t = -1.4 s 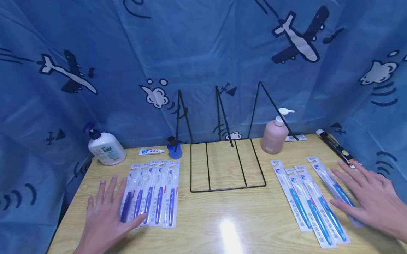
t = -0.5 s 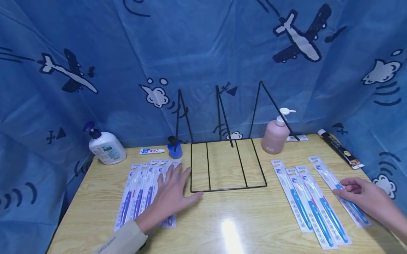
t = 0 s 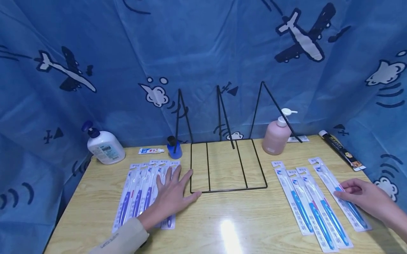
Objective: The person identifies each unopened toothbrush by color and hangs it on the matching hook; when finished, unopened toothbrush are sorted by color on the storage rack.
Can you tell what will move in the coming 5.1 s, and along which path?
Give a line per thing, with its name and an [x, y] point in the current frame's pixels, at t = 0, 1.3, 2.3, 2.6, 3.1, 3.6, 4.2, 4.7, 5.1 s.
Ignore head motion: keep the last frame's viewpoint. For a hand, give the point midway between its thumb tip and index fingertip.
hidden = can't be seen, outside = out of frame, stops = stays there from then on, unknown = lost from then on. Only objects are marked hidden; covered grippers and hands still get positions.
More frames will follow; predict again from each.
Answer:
packaged blue toothbrush: [339, 193] [293, 184] [293, 169] [280, 147] [265, 117] [261, 114] stops
right hand: [332, 186] [295, 180] [294, 171] [281, 149] [269, 121] [275, 119] [305, 144] [318, 179] [319, 199]

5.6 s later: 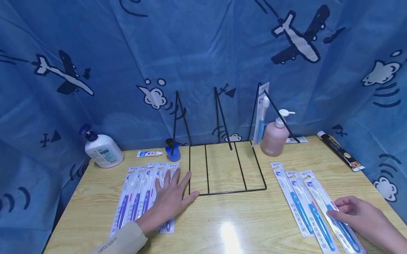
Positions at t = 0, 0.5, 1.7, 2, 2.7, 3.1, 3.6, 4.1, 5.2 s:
packaged blue toothbrush: [331, 211] [331, 210] [287, 181] [282, 168] [264, 125] [266, 129] stops
right hand: [325, 206] [318, 194] [294, 170] [282, 160] [261, 130] [268, 124] [281, 132] [301, 163] [314, 220]

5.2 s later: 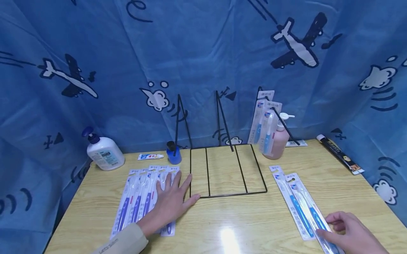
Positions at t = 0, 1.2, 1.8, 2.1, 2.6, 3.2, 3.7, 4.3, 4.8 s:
packaged blue toothbrush: [312, 212] [312, 185] [303, 181] [294, 178] [274, 148] [265, 126] stops
right hand: [315, 223] [307, 190] [299, 192] [290, 187] [269, 159] [260, 138] [268, 133] [290, 155] [294, 180]

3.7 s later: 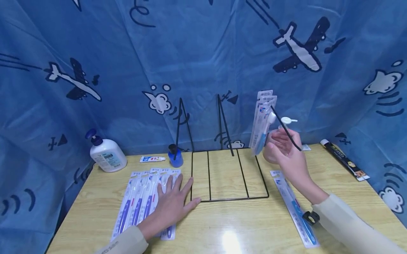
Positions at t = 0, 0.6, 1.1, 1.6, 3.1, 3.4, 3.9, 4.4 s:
packaged blue toothbrush: [294, 207] [294, 207] [294, 207] [292, 210] [317, 180] [301, 184] [285, 169] [271, 142]
right hand: [271, 137] [292, 160] [296, 185] [292, 207] [307, 192] [296, 194] [282, 178] [267, 153]

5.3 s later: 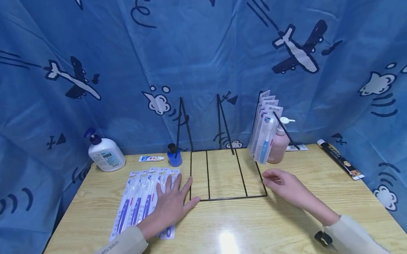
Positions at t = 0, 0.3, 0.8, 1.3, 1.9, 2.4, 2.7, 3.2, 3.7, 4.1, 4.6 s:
packaged purple toothbrush: [126, 204] [126, 204] [126, 204] [126, 204] [126, 204] [125, 205] [118, 208] [123, 194] [143, 182] [170, 191] [177, 180]
left hand: [196, 184] [196, 184] [195, 185] [173, 180] [133, 190] [126, 196] [127, 200] [130, 189] [151, 185] [175, 195] [183, 185]
right hand: [259, 174] [245, 180] [233, 177] stops

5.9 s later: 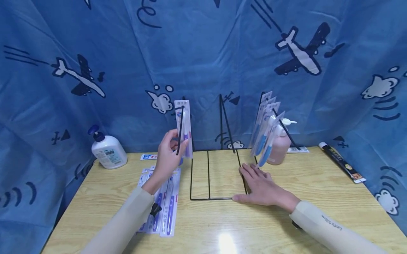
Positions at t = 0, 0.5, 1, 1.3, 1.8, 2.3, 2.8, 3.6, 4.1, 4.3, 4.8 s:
packaged purple toothbrush: [143, 179] [143, 179] [143, 179] [143, 179] [138, 199] [130, 203] [126, 193] [154, 181] [175, 187] [176, 184] [181, 162]
left hand: [187, 136] [185, 134] [167, 148] [152, 162] [142, 187] [137, 196] [134, 186] [160, 184] [176, 191] [178, 188] [182, 166]

